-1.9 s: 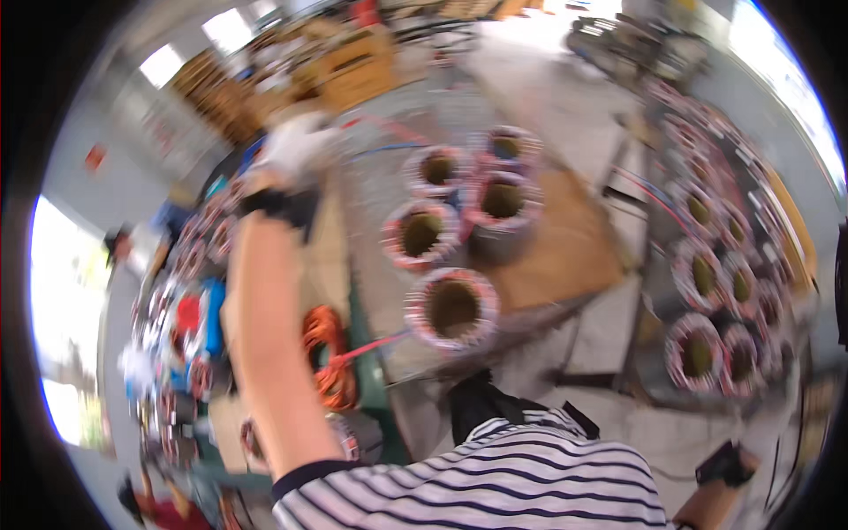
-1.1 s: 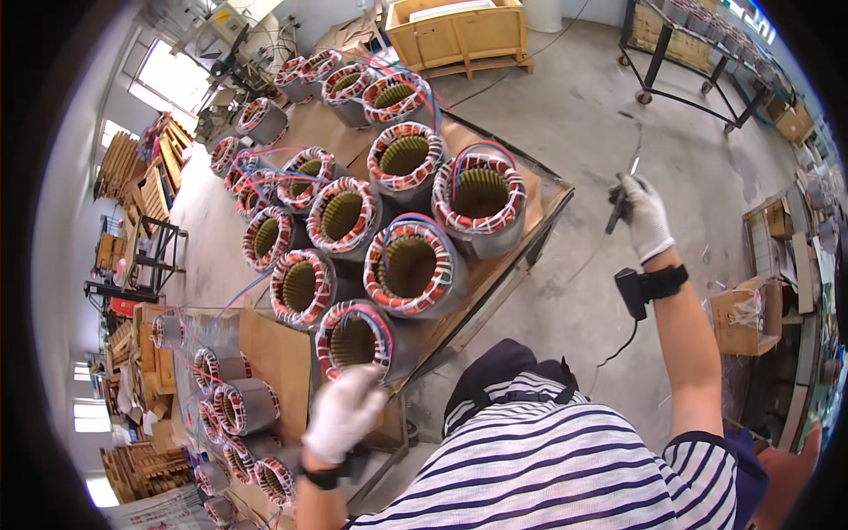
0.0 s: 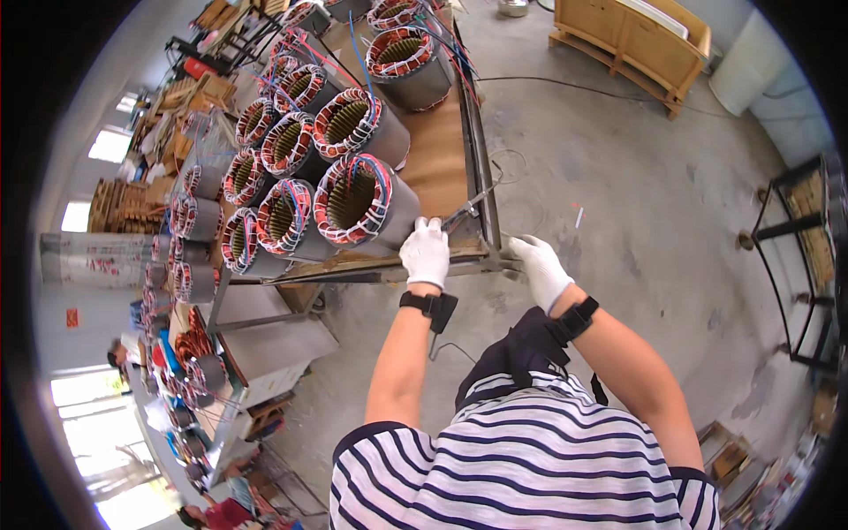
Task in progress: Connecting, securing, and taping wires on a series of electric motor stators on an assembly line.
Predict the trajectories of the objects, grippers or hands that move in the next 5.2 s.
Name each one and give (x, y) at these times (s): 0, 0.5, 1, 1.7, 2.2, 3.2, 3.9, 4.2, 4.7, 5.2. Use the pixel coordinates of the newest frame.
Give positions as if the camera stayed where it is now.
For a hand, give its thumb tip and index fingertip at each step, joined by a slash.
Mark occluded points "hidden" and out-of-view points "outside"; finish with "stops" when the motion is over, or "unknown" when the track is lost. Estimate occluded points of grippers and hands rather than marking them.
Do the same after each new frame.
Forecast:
left hand: (444, 231)/(436, 224) (449, 257)/(432, 238) (475, 262)/(442, 255) (578, 241)/(570, 252) (539, 41)/(527, 48) outside (291, 32)/(288, 39) (246, 85)/(244, 92) (226, 139)/(224, 147) (225, 135)/(222, 143)
right hand: (511, 239)/(505, 239) (669, 179)/(661, 186) (681, 123)/(676, 132) (692, 33)/(687, 37) outside outside (268, 24)/(271, 27) (229, 66)/(232, 69) (195, 142)/(196, 147) (186, 202)/(184, 209)

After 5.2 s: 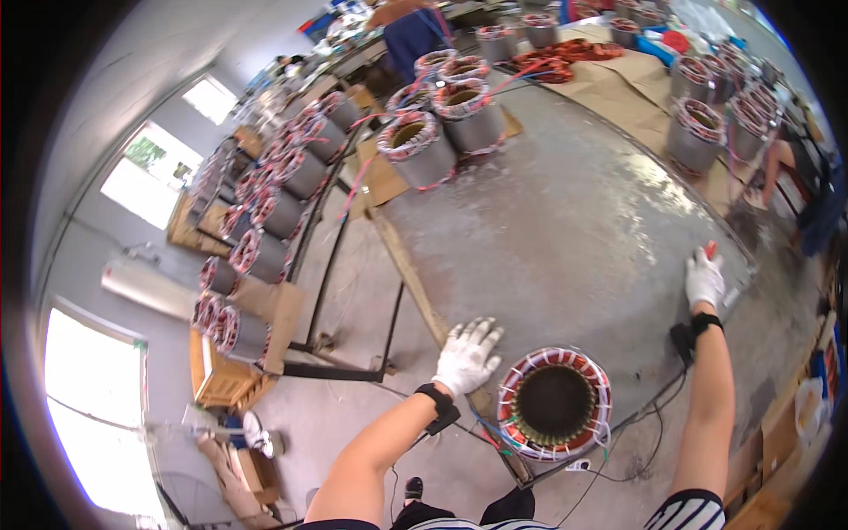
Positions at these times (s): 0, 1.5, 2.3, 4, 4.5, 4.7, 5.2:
small red lighter: (710, 250) hidden (195, 399) (268, 122) (318, 87) (338, 63) (389, 24)
left hand: (496, 357)/(498, 330) (248, 471)/(243, 459) (206, 407)/(207, 406) (273, 126)/(275, 127) (321, 93)/(323, 96) (343, 71)/(347, 73) (395, 34)/(398, 35)
right hand: (692, 263)/(699, 250) (258, 468)/(261, 463) (187, 357)/(190, 354) (297, 146)/(300, 148) (304, 200)/(305, 206) (314, 184)/(316, 189) (381, 121)/(384, 126)

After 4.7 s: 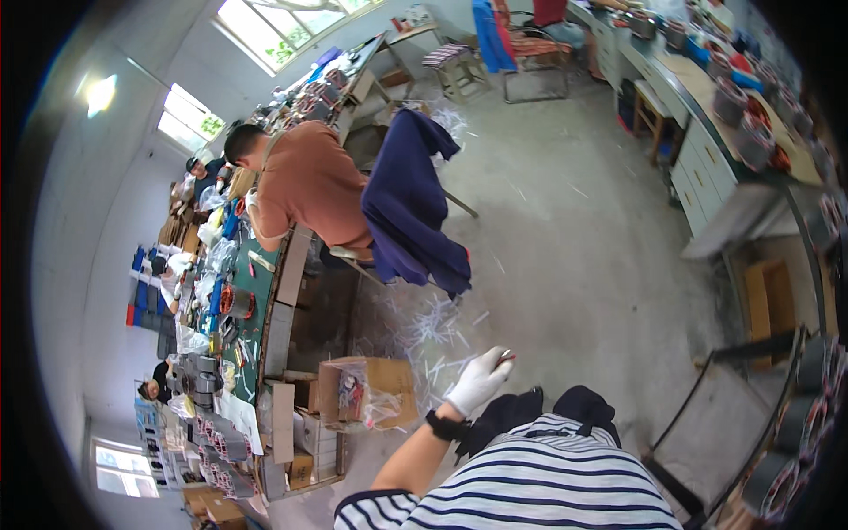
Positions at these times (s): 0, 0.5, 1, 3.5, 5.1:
small red lighter: (505, 356) (525, 159) (486, 71) (399, 40) (378, 103)
left hand: (510, 360)/(510, 356) (527, 159)/(529, 162) (488, 71)/(493, 73) (403, 39)/(403, 41) (380, 99)/(379, 104)
right hand: (722, 483)/(720, 481) (708, 343)/(706, 345) (667, 299)/(667, 306) (341, 20)/(335, 22) (338, 49)/(337, 50)

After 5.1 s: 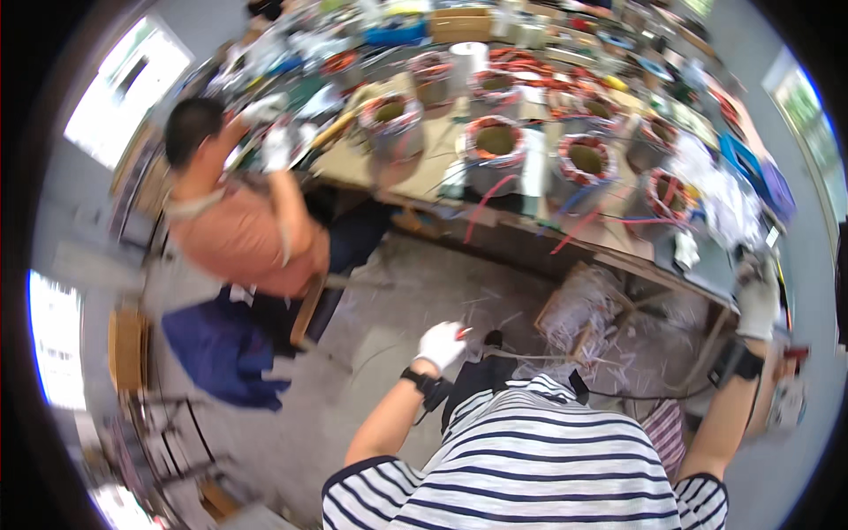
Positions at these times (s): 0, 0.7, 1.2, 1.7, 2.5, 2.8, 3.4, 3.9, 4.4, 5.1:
metal gas torch with hose: (761, 254) (641, 240) (647, 260) (643, 255) (640, 263) (637, 274) (640, 274) (686, 293) (715, 319) (690, 280)
small red lighter: (462, 333) (604, 268) (621, 273) (618, 266) (634, 228) (647, 225) (649, 225) (648, 261) (718, 245) (718, 245)
left hand: (468, 341)/(464, 334) (613, 278)/(606, 276) (623, 285)/(618, 273) (621, 277)/(616, 268) (639, 232)/(635, 235) (649, 211)/(644, 235) (646, 203)/(646, 236) (640, 272)/(637, 277) (697, 286)/(695, 289) (669, 306)/(666, 297)
right hand: (753, 261)/(751, 252) (655, 239)/(644, 239) (668, 252)/(647, 269) (664, 249)/(648, 260) (635, 263)/(626, 263) (631, 277)/(623, 278) (633, 278)/(624, 280) (683, 291)/(676, 288) (714, 317)/(708, 313) (702, 271)/(685, 274)

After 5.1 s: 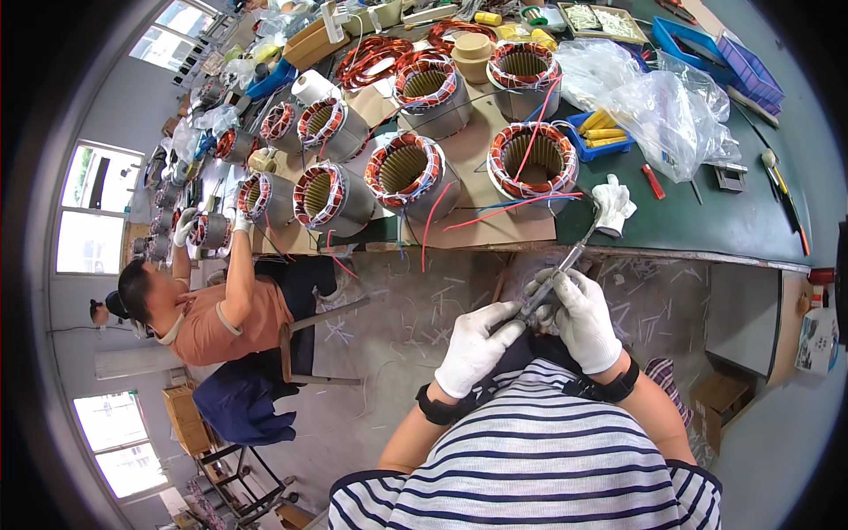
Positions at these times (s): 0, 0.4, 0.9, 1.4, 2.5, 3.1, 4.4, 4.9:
metal gas torch with hose: (553, 282) (552, 259) (599, 161) (640, 150) (679, 318) (663, 199) (583, 113) (589, 108)
left hand: (518, 326)/(522, 309) (520, 302)/(523, 286) (477, 284)/(485, 269) (447, 290)/(451, 277) (467, 337)/(479, 328) (467, 323)/(477, 311) (520, 202)/(521, 224) (539, 230)/(536, 229)
right hand: (559, 273)/(539, 277) (561, 250)/(543, 250) (629, 127)/(608, 127) (667, 127)/(642, 125) (714, 306)/(698, 296) (690, 172)/(671, 170) (585, 89)/(574, 99) (588, 82)/(584, 94)

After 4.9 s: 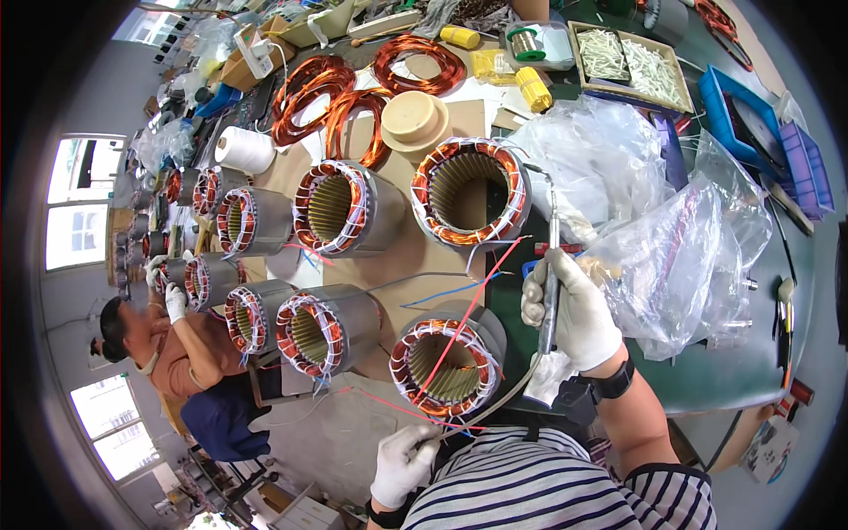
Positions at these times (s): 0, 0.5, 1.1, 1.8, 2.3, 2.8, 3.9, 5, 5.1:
metal gas torch with hose: (551, 285) (557, 268) (554, 263) (547, 275) (546, 276) (546, 275) (545, 280) stops
left hand: (434, 442)/(436, 432) (452, 441)/(453, 423) (427, 414)/(429, 409) (431, 419)/(429, 417) (428, 421)/(428, 418) unknown
right hand: (562, 248)/(545, 276) (555, 223)/(548, 250) (567, 224)/(551, 247) (554, 233)/(521, 235) (552, 237)/(520, 237) (550, 239)/(521, 238) (549, 242)/(526, 252) (549, 246)/(532, 265) (547, 246)/(531, 267)

